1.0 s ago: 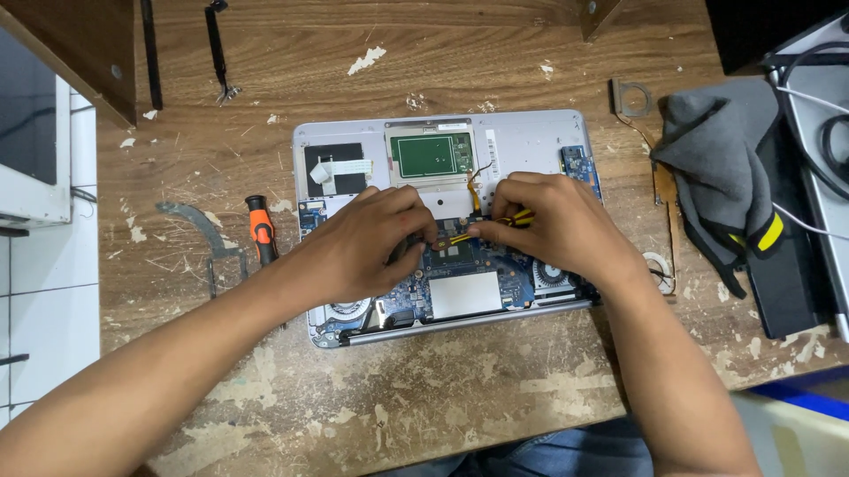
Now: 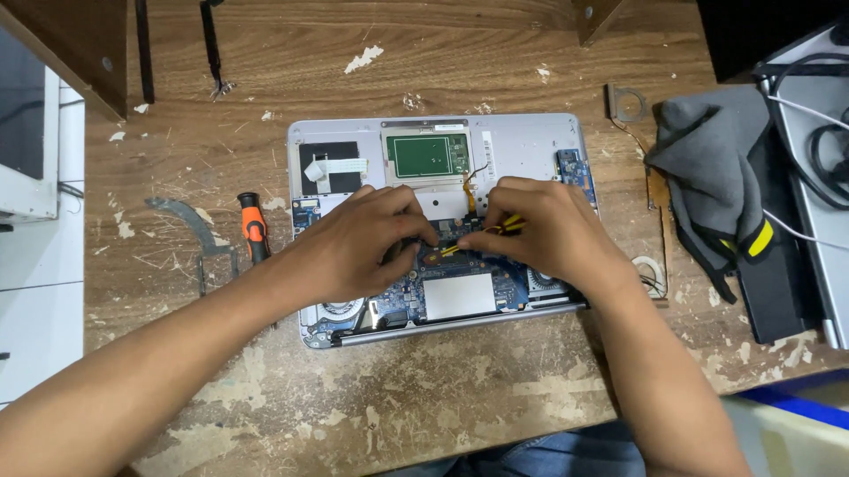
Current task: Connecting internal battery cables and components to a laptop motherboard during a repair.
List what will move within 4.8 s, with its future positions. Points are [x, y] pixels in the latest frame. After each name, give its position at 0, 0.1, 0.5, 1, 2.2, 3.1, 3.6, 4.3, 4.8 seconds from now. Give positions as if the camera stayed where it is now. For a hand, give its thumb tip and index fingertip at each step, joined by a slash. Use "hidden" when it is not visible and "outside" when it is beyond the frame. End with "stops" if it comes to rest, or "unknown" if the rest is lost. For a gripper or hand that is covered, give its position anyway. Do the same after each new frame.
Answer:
small yellow and black brush: [475, 238] [472, 235] [490, 243] [487, 240] [471, 248] [490, 227] [515, 247] [470, 253] [469, 235]
right hand: [469, 246]/[496, 234] [465, 238]/[491, 228] [489, 251]/[517, 243] [483, 249]/[514, 238] [462, 251]/[497, 242] [483, 236]/[513, 231] [508, 253]/[542, 250] [462, 256]/[493, 250] [462, 237]/[493, 234]

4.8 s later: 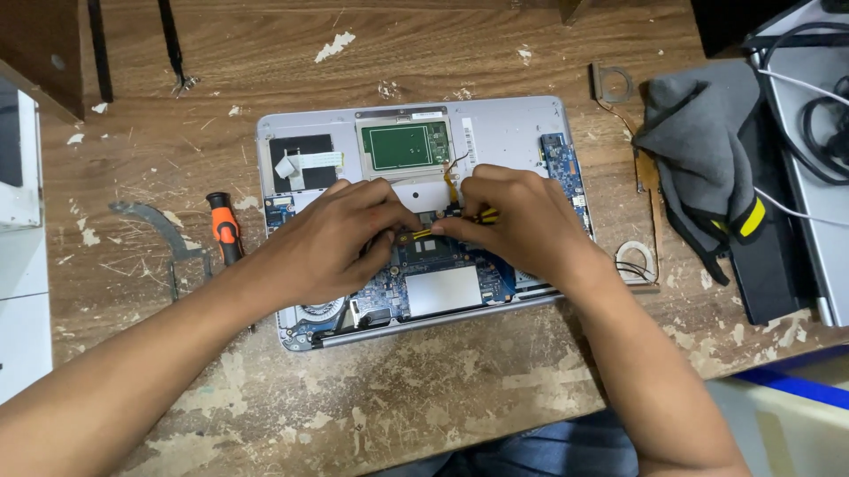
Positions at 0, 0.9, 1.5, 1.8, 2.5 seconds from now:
small yellow and black brush: [451, 227] [490, 227] [497, 238] [456, 248] [450, 223]
right hand: [443, 230]/[475, 225] [488, 233]/[520, 231] [494, 247]/[526, 238] [451, 255]/[483, 243] [444, 223]/[477, 219]

